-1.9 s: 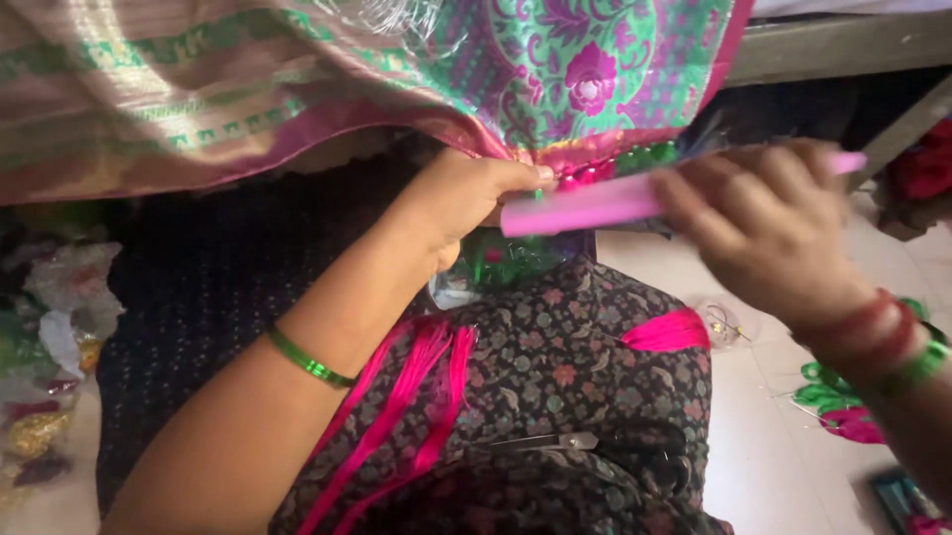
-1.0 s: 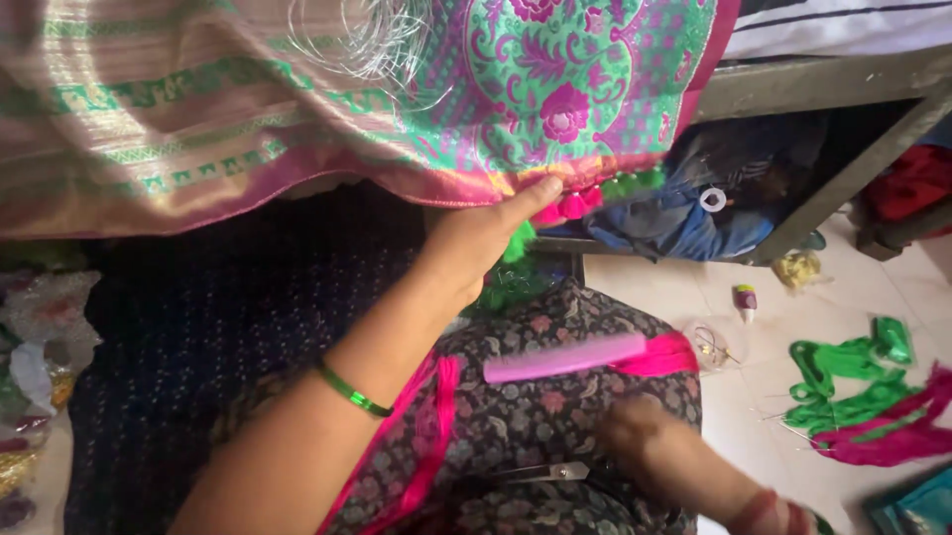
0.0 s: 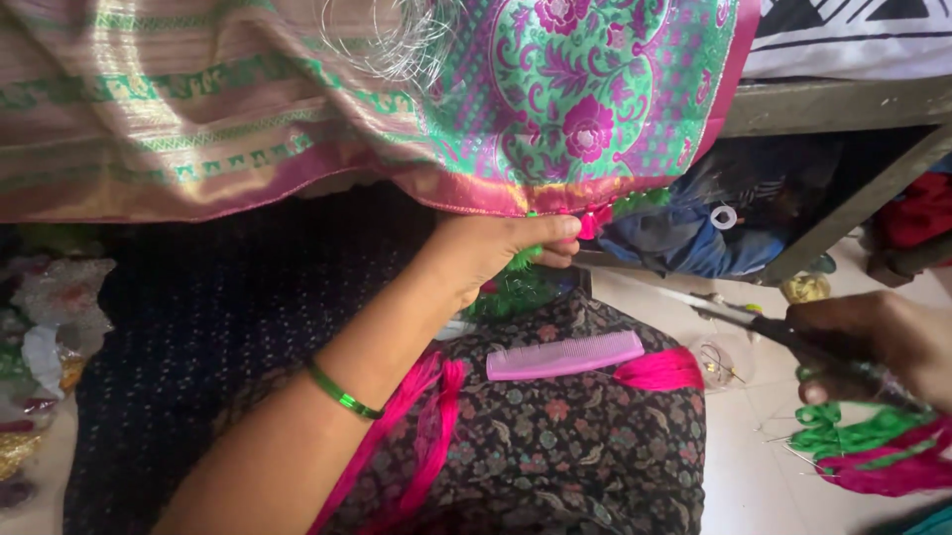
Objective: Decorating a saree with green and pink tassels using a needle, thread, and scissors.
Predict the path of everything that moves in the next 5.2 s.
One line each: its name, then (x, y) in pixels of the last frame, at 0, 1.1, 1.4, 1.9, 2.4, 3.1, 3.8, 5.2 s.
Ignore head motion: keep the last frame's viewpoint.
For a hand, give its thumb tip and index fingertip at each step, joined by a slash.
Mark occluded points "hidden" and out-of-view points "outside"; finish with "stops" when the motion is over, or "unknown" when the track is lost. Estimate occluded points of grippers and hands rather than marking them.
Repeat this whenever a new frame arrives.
black-handled scissors: (751, 318) (693, 263) (659, 242) (642, 266) (612, 352) (577, 450) stops
pink and green silk saree: (394, 97) (391, 99) (391, 99) (391, 99) (413, 81) (407, 101) (395, 106) (422, 155)
left hand: (570, 223)/(577, 213) (527, 236)/(544, 240) (525, 237)/(542, 242) (525, 259)/(532, 261) (552, 207)/(565, 180) (543, 183)/(563, 179) (289, 180)/(322, 167) unknown
right hand: (809, 400)/(807, 361) (753, 343)/(759, 288) (715, 315)/(743, 274) (705, 325)/(711, 300) (644, 479)/(630, 443) (580, 433)/(571, 405) (652, 190)/(619, 191) (646, 314)/(642, 320)

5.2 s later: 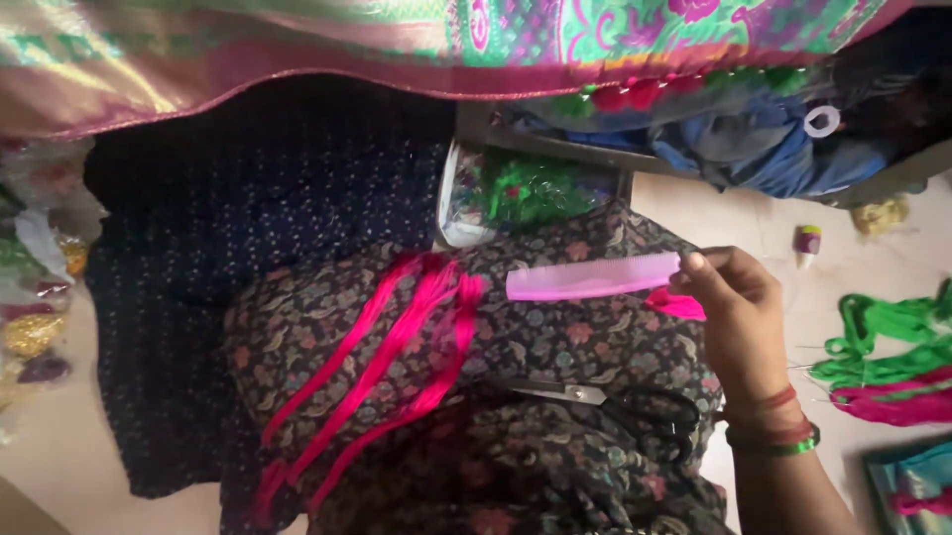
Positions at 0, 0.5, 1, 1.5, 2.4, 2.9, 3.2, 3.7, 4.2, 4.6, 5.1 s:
green thread bundle with needle: hidden hidden hidden hidden hidden hidden hidden (857, 380) outside (812, 326) (942, 309)
pink thread bundle with needle: (677, 305) (677, 305) (732, 282) (720, 291) (721, 322) (722, 340) (727, 348) stops
right hand: (693, 264)/(686, 271) (703, 254)/(694, 264) (662, 290)/(661, 287) (691, 338)/(674, 320) (630, 296)/(626, 289) (620, 365)/(618, 347) (808, 342)/(807, 340) (796, 356)/(806, 357) outside outside outside

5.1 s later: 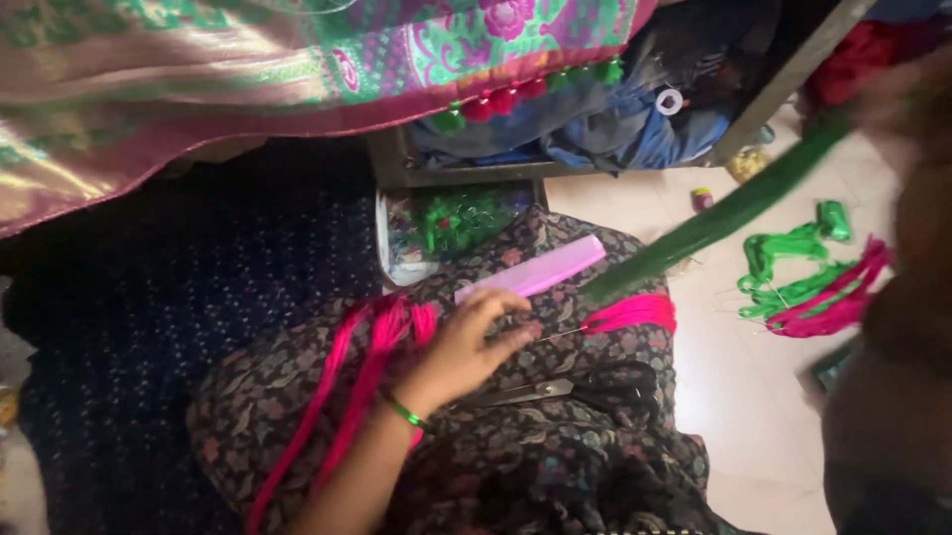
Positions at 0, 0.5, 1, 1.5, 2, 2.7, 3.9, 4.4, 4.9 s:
pink plastic comb: (533, 273) (533, 273) (547, 286) (768, 254) (668, 259) (666, 268) (499, 352) stops
pink and green silk saree: (297, 74) (297, 74) (297, 74) (297, 74) (297, 74) (297, 74) (273, 76) (273, 85) (267, 76)
green thread bundle with needle: (714, 215) (570, 224) (614, 233) (642, 238) (598, 284) (584, 286) (453, 249) (464, 234) (459, 236)
left hand: (530, 330)/(526, 310) (562, 226)/(569, 214) (734, 151)/(733, 140) (606, 282)/(606, 287) (539, 323)/(540, 330) (518, 324)/(520, 331) (438, 189)/(437, 172) (440, 196)/(433, 172) (441, 198)/(434, 176)
right hand: (800, 122)/(767, 130) (580, 256)/(579, 243) (561, 295)/(539, 276) (764, 291)/(782, 262) (713, 281)/(716, 268) (693, 297)/(695, 288) (487, 203)/(481, 212) (485, 196)/(479, 201) (485, 193)/(474, 195)

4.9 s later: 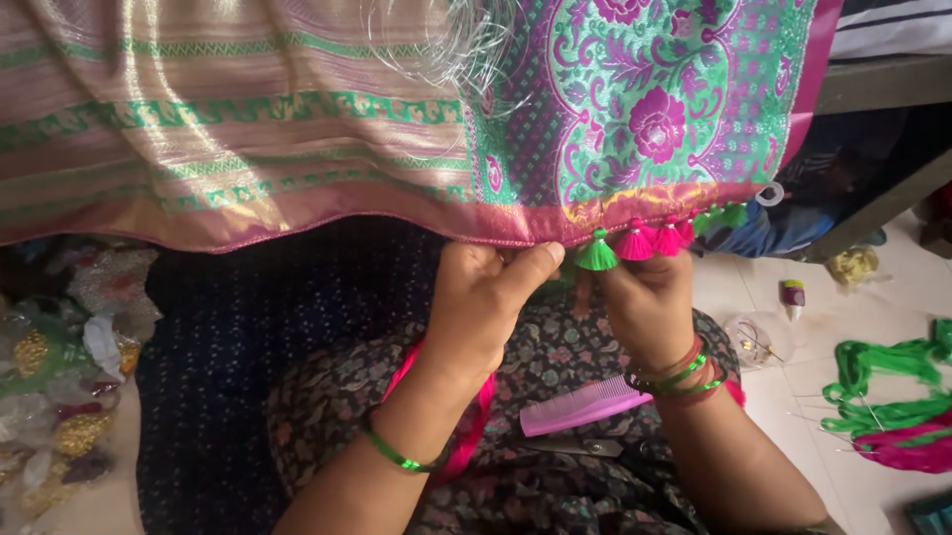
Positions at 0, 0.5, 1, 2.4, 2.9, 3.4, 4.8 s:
pink plastic comb: (589, 407) (589, 407) (589, 407) (589, 407) (589, 407) (589, 407) (609, 388)
pink and green silk saree: (424, 119) (417, 119) (410, 101) (423, 112) (413, 114) (445, 121) (479, 167)
green thread bundle with needle: (559, 285) (546, 291) (545, 292) (599, 198) (697, 123) (720, 360) (561, 270)
left hand: (558, 252)/(554, 230) (572, 210)/(577, 184) (549, 229)/(576, 242) (548, 218)/(579, 210) (550, 224)/(573, 214) (573, 272)/(585, 251) (570, 212)/(581, 196)
right hand: (593, 249)/(582, 250) (576, 264)/(566, 254) (569, 260)/(559, 250) outside unknown

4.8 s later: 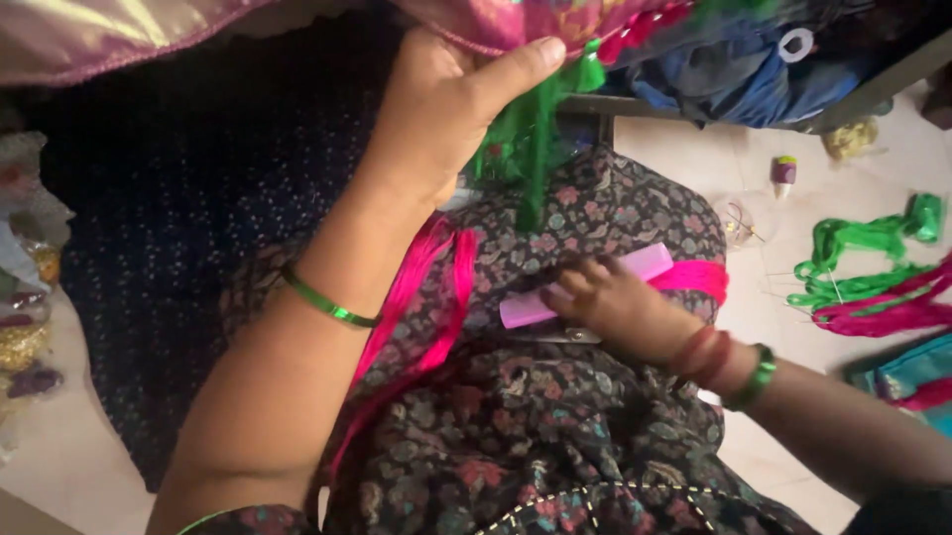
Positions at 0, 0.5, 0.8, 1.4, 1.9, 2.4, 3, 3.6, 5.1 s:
pink plastic comb: (586, 287) (789, 100) (790, 112) (711, 96) (628, 291) (590, 291) stops
pink and green silk saree: (431, 12) outside outside outside outside outside outside outside outside
green thread bundle with needle: (538, 141) (515, 112) (524, 141) (520, 104) (539, 155) (530, 188) (516, 160) (533, 146) (519, 161)
left hand: (551, 55)/(566, 33) (550, 50)/(558, 52) (542, 47)/(552, 60) (532, 55)/(539, 69) (543, 97)/(561, 105) (536, 152)/(529, 134) (467, 120)/(476, 96) (554, 130)/(528, 130) (505, 89)/(504, 97)
right hand: (583, 312)/(552, 295) (657, 183)/(630, 133) (665, 189)/(638, 190) (620, 145)/(609, 160) (613, 329)/(577, 306) (552, 58)/(520, 70) (542, 125)/(516, 140) (575, 78)/(549, 73) (394, 0)/outside

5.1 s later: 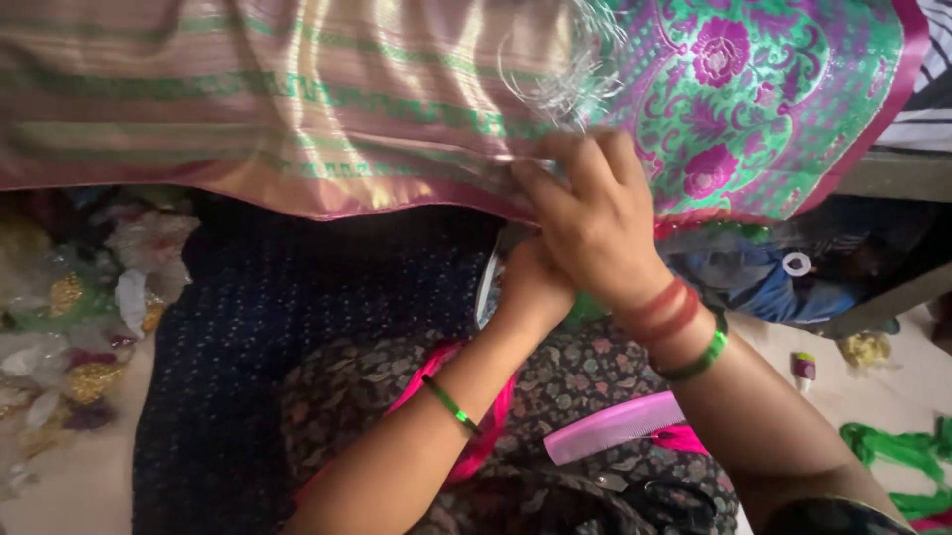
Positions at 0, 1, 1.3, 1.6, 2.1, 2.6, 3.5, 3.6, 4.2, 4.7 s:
pink and green silk saree: (469, 111) (513, 130) (513, 131) (513, 126) (512, 126) (515, 123) (477, 113) (477, 118) (488, 124) (485, 117)
green thread bundle with needle: (583, 309) (604, 301) (613, 298) (589, 341) (611, 292) (597, 301) (575, 308) (579, 266) (583, 318) (581, 301)
thin silver thread strand: (506, 160) (817, 259) (942, 298) (789, 310) (603, 325) (628, 319) hidden hidden (630, 283) (626, 287)
left hand: (583, 256)/(581, 261) (606, 250)/(619, 259) (611, 254)/(624, 263) (609, 268)/(623, 274) (607, 251)/(620, 262) (610, 254)/(622, 265) (590, 264)/(599, 261) (585, 256)/(581, 247) (601, 276)/(605, 273) (599, 272)/(590, 276)
right hand: (549, 206)/(520, 167) (788, 397)/(777, 390) outside/(943, 356) (606, 333)/(592, 265) (719, 355)/(711, 301) (682, 365)/(667, 325) (581, 247)/(561, 229) (592, 233)/(572, 212) (650, 269)/(646, 252) (589, 241)/(561, 224)

